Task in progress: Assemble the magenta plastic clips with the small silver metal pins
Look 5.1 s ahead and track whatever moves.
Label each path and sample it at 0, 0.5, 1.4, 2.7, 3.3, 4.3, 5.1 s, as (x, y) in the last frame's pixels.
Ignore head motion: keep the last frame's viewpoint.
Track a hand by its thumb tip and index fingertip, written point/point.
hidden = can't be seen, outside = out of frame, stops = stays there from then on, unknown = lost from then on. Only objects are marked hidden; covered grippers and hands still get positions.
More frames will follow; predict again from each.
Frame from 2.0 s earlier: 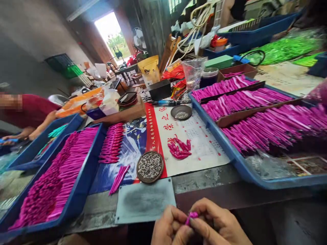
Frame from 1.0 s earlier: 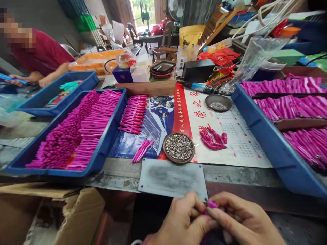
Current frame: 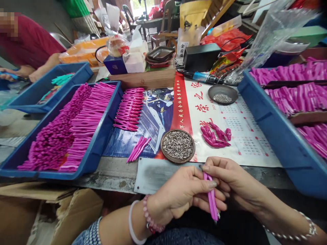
pair of magenta plastic clip arms: (212, 197) (219, 207) (192, 200) (223, 233) (206, 224) (210, 214) (187, 205)
small magenta plastic clip head: hidden hidden (227, 130) (245, 217) (218, 200) (214, 200) (189, 187)
left hand: (221, 183)/(222, 190) (220, 176)/(228, 188) (184, 180)/(202, 198) (218, 207)/(234, 230) (203, 202)/(215, 219) (209, 193)/(219, 210) (184, 186)/(192, 197)
right hand: (202, 165)/(211, 175) (212, 171)/(221, 182) (228, 130)/(230, 133) (245, 197)/(231, 203) (220, 183)/(213, 193) (212, 185)/(217, 201) (183, 170)/(194, 185)

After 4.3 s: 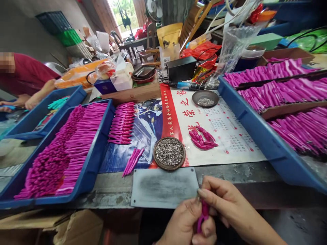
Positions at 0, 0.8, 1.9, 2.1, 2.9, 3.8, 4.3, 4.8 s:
pair of magenta plastic clip arms: (202, 219) (179, 213) (174, 214) (176, 214) (191, 214) (188, 214) (186, 223) (167, 196)
small magenta plastic clip head: (204, 203) (179, 194) (175, 193) (177, 193) (192, 192) (190, 191) (189, 199) (169, 180)
left hand: (199, 197)/(211, 213) (174, 193)/(184, 204) (167, 193)/(181, 202) (169, 194)/(183, 201) (186, 188)/(196, 212) (185, 191)/(196, 194) (180, 196)/(197, 208) (161, 178)/(177, 187)
right hand: (198, 189)/(208, 204) (170, 177)/(185, 191) (168, 148)/(170, 151) (168, 144)/(172, 148) (196, 196)/(205, 204) (184, 200)/(189, 197) (179, 160)/(179, 165) (174, 153)/(172, 156)

